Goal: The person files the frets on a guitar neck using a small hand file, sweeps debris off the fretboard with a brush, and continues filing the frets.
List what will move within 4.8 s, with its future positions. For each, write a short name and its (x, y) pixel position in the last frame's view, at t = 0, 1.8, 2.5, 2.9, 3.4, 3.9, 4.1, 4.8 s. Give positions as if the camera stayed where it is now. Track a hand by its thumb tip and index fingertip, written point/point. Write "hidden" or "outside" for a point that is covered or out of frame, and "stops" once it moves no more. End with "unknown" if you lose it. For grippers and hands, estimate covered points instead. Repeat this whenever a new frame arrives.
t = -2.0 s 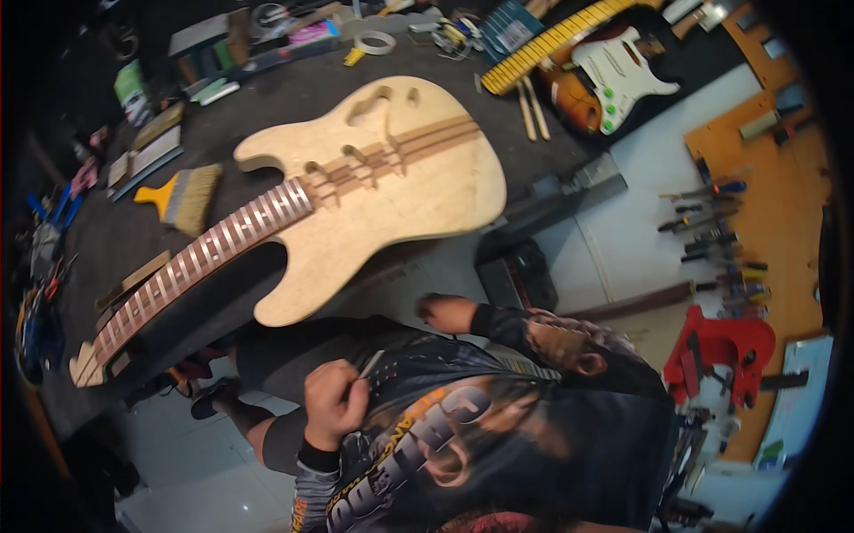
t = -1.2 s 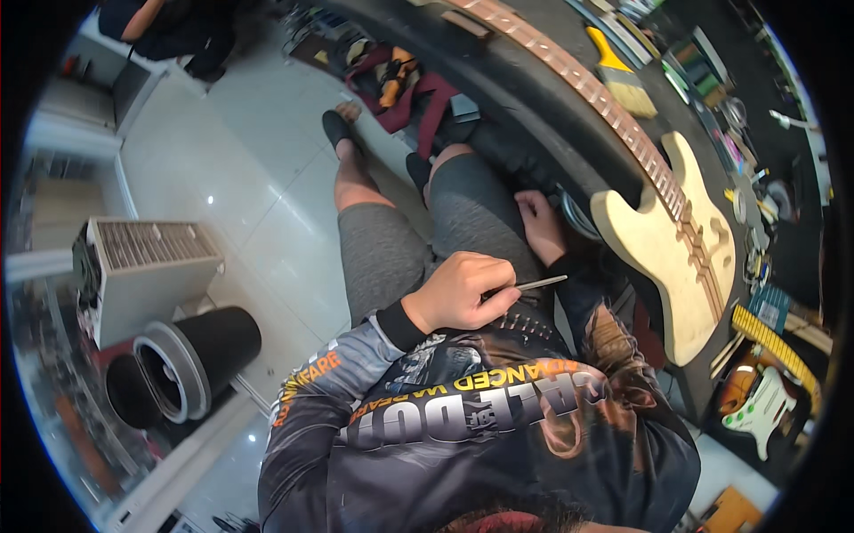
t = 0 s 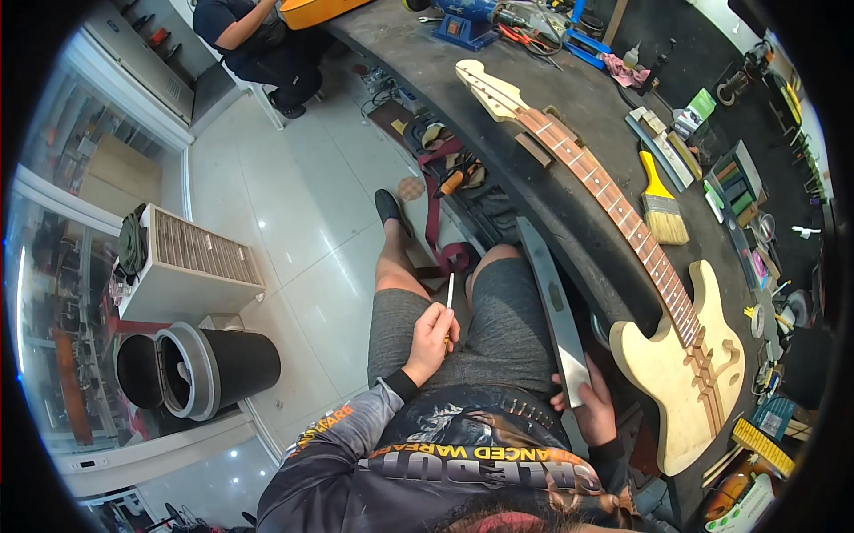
small metal hand file: (450, 294) (372, 298) (346, 297) (348, 296) (345, 282) (341, 274) (338, 273) (338, 267)
long flat metal bar: (554, 306) (294, 90) hidden hidden hidden hidden hidden hidden
maroon guitar strap: (434, 200) (434, 200) (434, 200) (431, 244) (388, 171) (450, 165) stops
left hand: (447, 306)/(449, 322) (371, 310)/(384, 319) (357, 296)/(362, 303) (353, 296)/(359, 302) (349, 291)/(356, 300) (346, 284)/(354, 293) (347, 280)/(355, 290) (343, 271)/(351, 280)
right hand: (585, 379)/(583, 348) (278, 57)/(273, 63) (403, 251)/(407, 253) (442, 296)/(448, 286) (416, 171)/(412, 162) (539, 233)/(546, 226) (543, 250)/(552, 243) (391, 261)/(391, 241)

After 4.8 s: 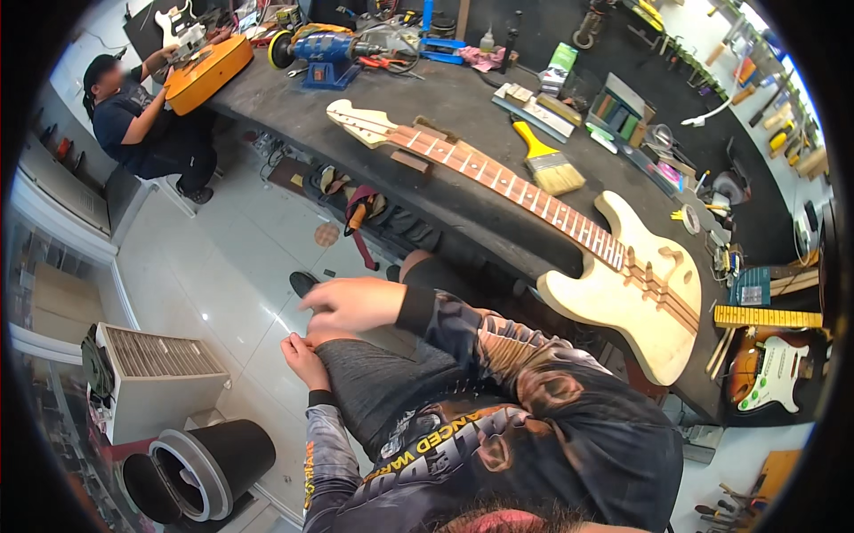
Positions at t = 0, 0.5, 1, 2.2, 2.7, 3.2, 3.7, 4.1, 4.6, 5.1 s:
small metal hand file: (286, 328) (290, 321) (291, 328) (295, 324) (289, 338) (290, 317) (291, 314) (295, 304) (287, 307) (297, 302)
yellow-handled paintbrush: (542, 155) (531, 141) (528, 144) (481, 92) (433, 118) (540, 177) (403, 92) (406, 95) (545, 149) hidden
left hand: (291, 329)/(301, 335) (296, 324)/(306, 330) (297, 328)/(307, 334) (300, 329)/(310, 337) (295, 338)/(305, 345) (296, 325)/(308, 332) (297, 321)/(309, 329) (300, 314)/(312, 322) (294, 316)/(307, 324) (304, 310)/(315, 321)
right hand: (325, 303)/(319, 286) (520, 157)/(541, 136) (524, 170)/(512, 121) (452, 117)/(480, 72) (422, 146)/(436, 95) (532, 206)/(540, 151) (387, 92)/(416, 60) (393, 85)/(421, 61) (545, 166)/(544, 133) (461, 162)/(477, 138)

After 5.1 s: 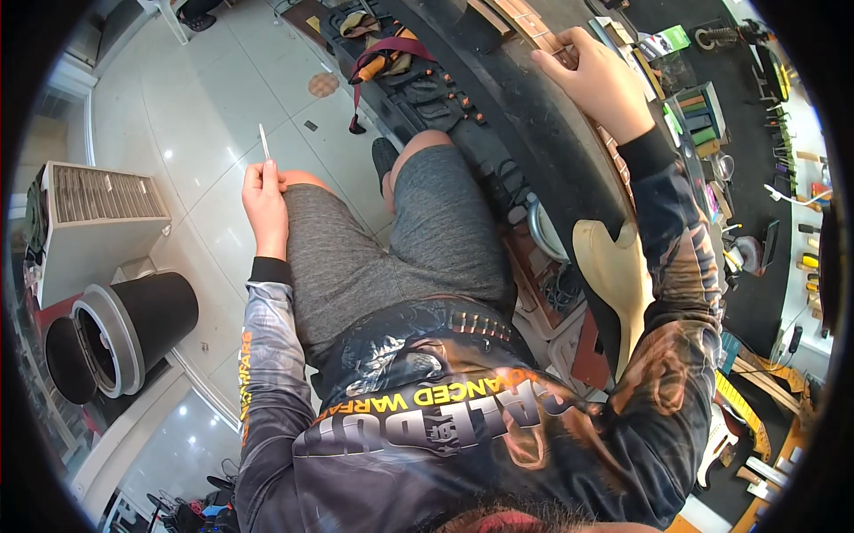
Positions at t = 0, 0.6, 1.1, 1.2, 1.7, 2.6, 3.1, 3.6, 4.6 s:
small metal hand file: (264, 144) (273, 150) hidden hidden hidden (320, 70) (587, 151) (590, 144) (570, 166)
left hand: (270, 156)/(278, 172) (272, 164)/(271, 181) (376, 224)/(379, 236) (374, 236)/(375, 246) (393, 241)/(406, 244) (320, 96)/(324, 110) (558, 164)/(566, 147) (560, 170)/(584, 151) (535, 207)/(570, 167)
right hand: (539, 53)/(563, 42) (550, 59)/(573, 53) (551, 65)/(569, 52) (540, 58)/(553, 36) (551, 90)/(523, 39) (604, 181)/(604, 149) (610, 186)/(616, 149) (603, 195)/(602, 142) (605, 198)/(598, 150)

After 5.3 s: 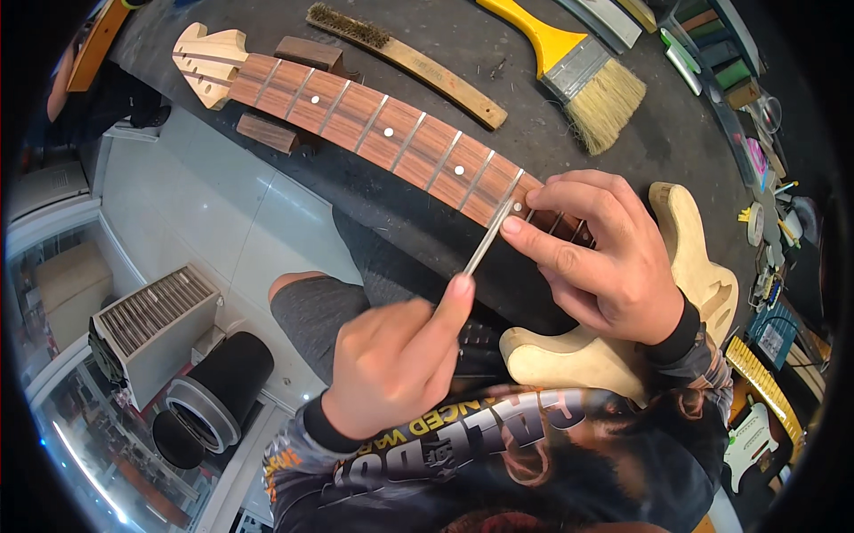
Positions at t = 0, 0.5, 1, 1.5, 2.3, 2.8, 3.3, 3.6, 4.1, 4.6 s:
small metal hand file: (488, 237) (509, 196) (505, 210) (469, 260) (495, 223) (514, 191) (487, 232) (477, 248) (466, 273) (480, 248)
left hand: (445, 320)/(473, 260) (454, 287)/(490, 232) (443, 298)/(480, 254) (426, 337)/(455, 291) (442, 293)/(482, 252) (454, 295)/(489, 240) (445, 315)/(473, 263) (433, 325)/(467, 271) (416, 352)/(445, 306) (425, 320)/(460, 286)

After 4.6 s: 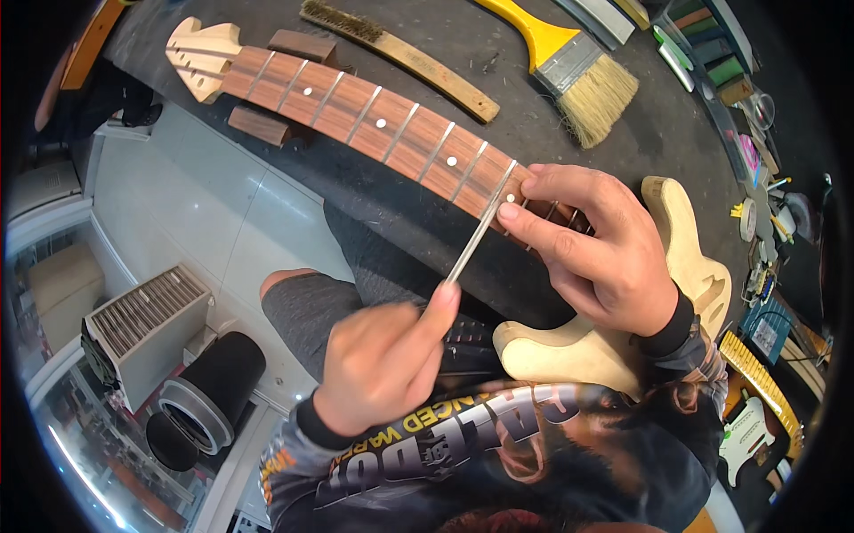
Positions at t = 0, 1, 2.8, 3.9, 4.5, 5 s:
small metal hand file: (474, 241) (474, 241) (463, 251) (504, 190) (499, 188) (493, 203)
left hand: (418, 314)/(454, 280) (419, 321)/(452, 277) (423, 326)/(449, 278) (444, 295)/(477, 238) (443, 293)/(482, 228) (439, 277)/(478, 239)

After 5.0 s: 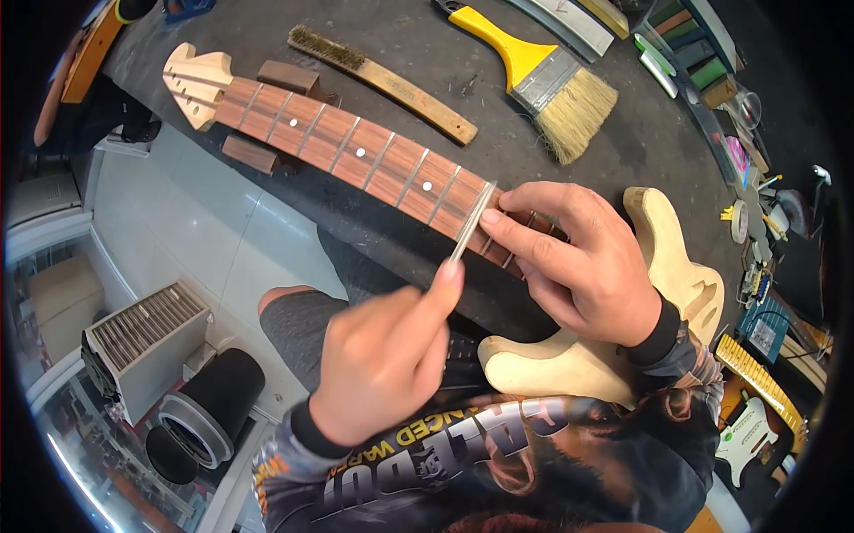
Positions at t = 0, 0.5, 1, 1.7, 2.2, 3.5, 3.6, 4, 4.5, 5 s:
small metal hand file: (472, 223) (474, 208) (474, 222) (457, 249) (490, 176) (481, 194) (487, 198) (469, 234) (484, 190) (446, 272)
left hand: (423, 295)/(457, 258) (429, 309)/(455, 252) (431, 304)/(464, 247) (423, 321)/(455, 265) (438, 271)/(473, 229) (433, 295)/(464, 243) (437, 294)/(469, 241) (424, 306)/(458, 265) (434, 299)/(462, 237) (407, 352)/(433, 305)

